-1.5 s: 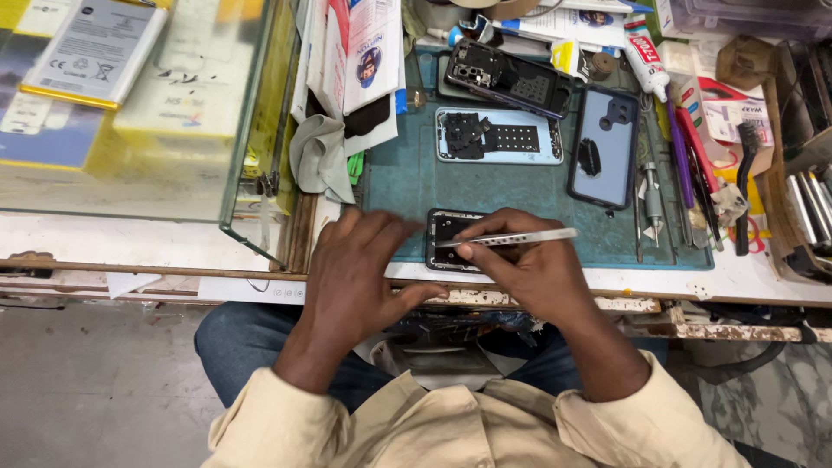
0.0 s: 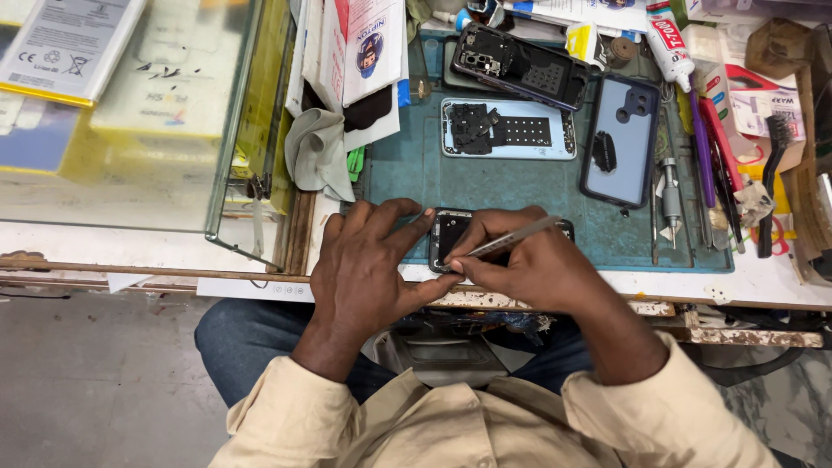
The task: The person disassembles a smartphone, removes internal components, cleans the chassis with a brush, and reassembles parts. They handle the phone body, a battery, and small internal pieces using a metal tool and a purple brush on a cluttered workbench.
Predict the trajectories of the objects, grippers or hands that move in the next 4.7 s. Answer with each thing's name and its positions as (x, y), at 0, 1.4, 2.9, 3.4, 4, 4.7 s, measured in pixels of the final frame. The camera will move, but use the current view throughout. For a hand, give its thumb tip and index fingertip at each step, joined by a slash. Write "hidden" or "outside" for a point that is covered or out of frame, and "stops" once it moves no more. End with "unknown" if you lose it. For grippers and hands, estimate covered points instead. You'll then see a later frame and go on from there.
thin metal tool: (507, 241) (507, 280) hidden (682, 200) hidden hidden
purple brush: (702, 146) (702, 146) (702, 146) (702, 146) (702, 146) (785, 104)
left hand: (454, 283)/(428, 220) (451, 287)/(428, 217) (430, 286)/(414, 247) (443, 284)/(434, 211) (444, 283)/(435, 209) (449, 292)/(429, 246)
right hand: (457, 269)/(464, 261) (456, 278)/(461, 267) (680, 230)/(692, 243) (670, 207)/(696, 185) (682, 196)/(693, 192) (751, 143)/(761, 134)

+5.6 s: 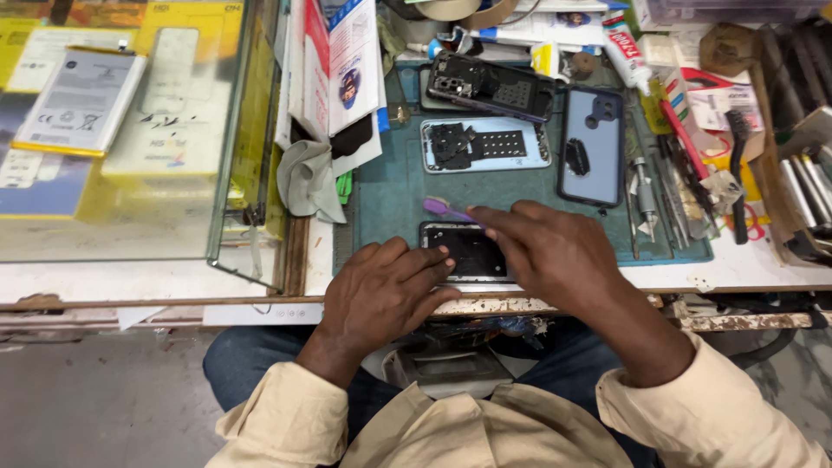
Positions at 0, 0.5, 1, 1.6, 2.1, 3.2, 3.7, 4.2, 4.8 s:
black phone chassis: (478, 254) (495, 253) (485, 251) (483, 251) (495, 250) (478, 253) stops
purple brush: (484, 222) (574, 226) (501, 231) (483, 230) (603, 236) (602, 280) (590, 295) (543, 293) (604, 291)
left hand: (455, 296)/(448, 262) (457, 288)/(448, 267) (459, 287)/(449, 263) (454, 285)/(446, 263) (458, 283)/(449, 263) (440, 288)/(434, 267) (445, 300)/(434, 267) (450, 309)/(450, 234) (449, 310)/(449, 238)
right hand: (491, 236)/(471, 211) (586, 241)/(573, 217) (513, 244)/(491, 221) (496, 239)/(471, 214) (613, 244)/(599, 228) (606, 293)/(590, 267) (595, 310)/(581, 287) (560, 310)/(535, 279) (607, 308)/(594, 276)

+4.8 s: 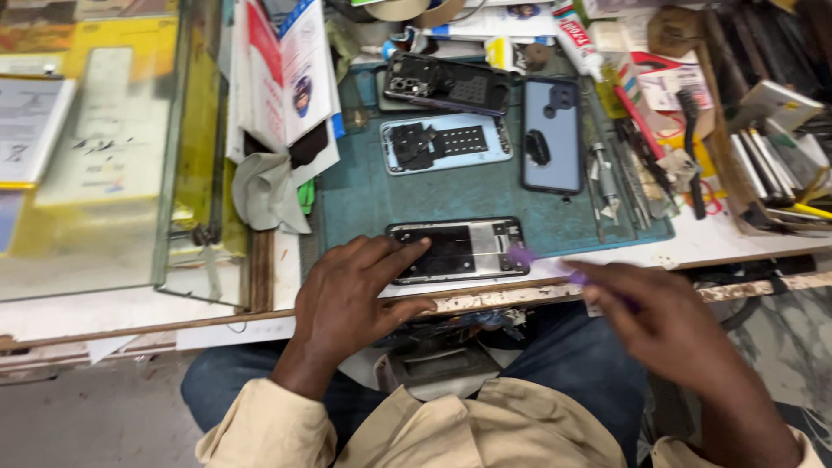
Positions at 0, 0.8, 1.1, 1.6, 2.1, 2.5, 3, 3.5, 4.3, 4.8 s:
black phone chassis: (458, 251) (452, 249) (455, 247) (471, 241) (460, 271) (450, 296) (420, 301) (406, 304) (409, 229) (413, 233)
purple brush: (578, 277) (654, 158) stops
left hand: (429, 310)/(423, 238) (417, 297)/(381, 213) (415, 292)/(389, 216) (408, 253)/(393, 195) (403, 281)/(409, 239) (387, 313)/(405, 285) (360, 324)/(374, 295) (348, 321)/(366, 296) (350, 236)/(369, 218) (358, 237)/(379, 223)
right hand: (585, 293)/(570, 262) (520, 265)/(534, 197) (502, 282)/(510, 188) (516, 284)/(555, 185) (509, 310)/(540, 213) (507, 329)/(512, 243) (493, 260)/(490, 233) (592, 244)/(597, 238) (577, 184)/(590, 163) (551, 192)/(559, 187)

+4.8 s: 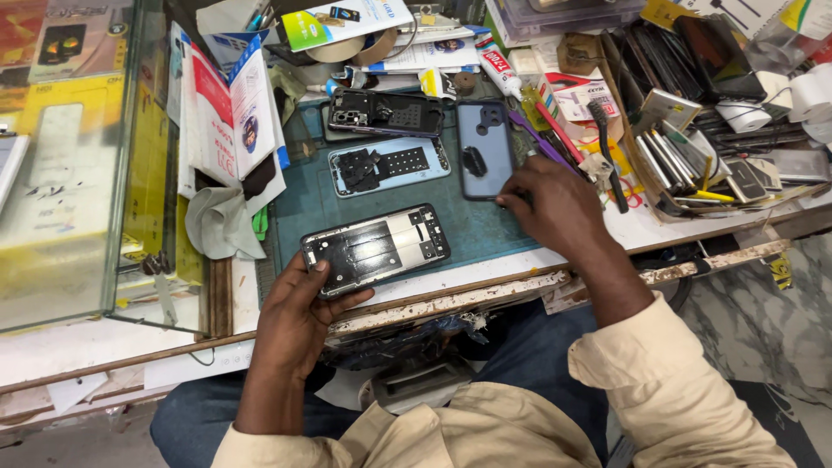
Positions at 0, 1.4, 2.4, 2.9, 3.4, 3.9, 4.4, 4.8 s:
dark blue phone case: (485, 149) (496, 129) (501, 137) (499, 138) (501, 141) (498, 140) (495, 132) (495, 131)
left hand: (322, 260)/(342, 245) (331, 257)/(353, 242) (336, 259)/(357, 242) (339, 257)/(359, 242) (343, 259)/(362, 241) stops
right hand: (502, 201)/(508, 196) (476, 167)/(481, 167) (477, 182)/(481, 175) (471, 165)/(475, 161) (471, 180)/(477, 173) (469, 187)/(487, 190) (482, 171)/(480, 166) (473, 183)/(490, 171)

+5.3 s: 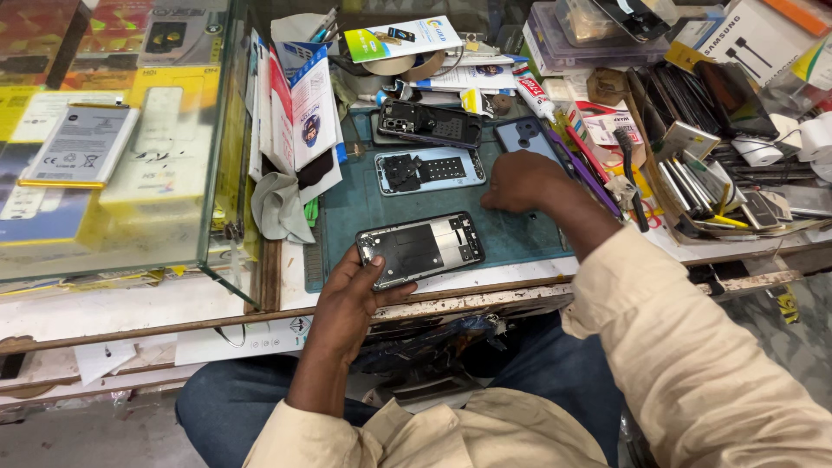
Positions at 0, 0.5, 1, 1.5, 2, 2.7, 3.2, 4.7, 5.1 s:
black phone chassis: (421, 251) (422, 251) (431, 252) (438, 257) (440, 237) (453, 238) stops
left hand: (379, 255)/(392, 240) (379, 254)/(395, 239) (398, 267)/(399, 241) (405, 268)/(411, 237) (394, 223)/(405, 215) (407, 226)/(413, 214) stops
right hand: (485, 203)/(501, 195) (496, 204)/(498, 201) (483, 214)/(480, 205) (450, 245)/(437, 237) (441, 241)/(431, 228) (415, 260)/(407, 249) (418, 259)/(409, 247) (412, 269)/(407, 260) (411, 270)/(405, 261)

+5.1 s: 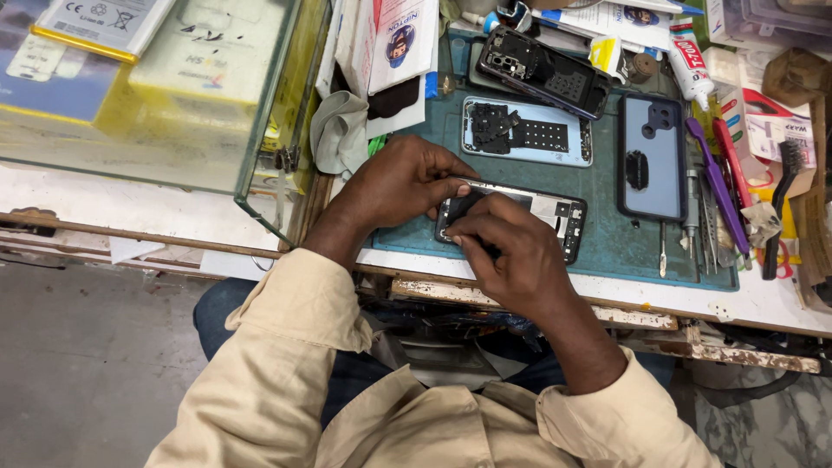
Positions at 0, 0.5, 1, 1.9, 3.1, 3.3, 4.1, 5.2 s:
left hand: (467, 189)/(476, 180) (467, 188)/(475, 179) (467, 189)/(476, 180) (454, 226)/(456, 161) (445, 227)/(451, 191) (444, 227)/(450, 189) stops
right hand: (459, 241)/(455, 230) (464, 239)/(452, 229) (473, 240)/(457, 232) (541, 233)/(546, 223) (457, 201)/(460, 198) (456, 204)/(460, 199) (453, 197)/(470, 200) (520, 207)/(531, 219)

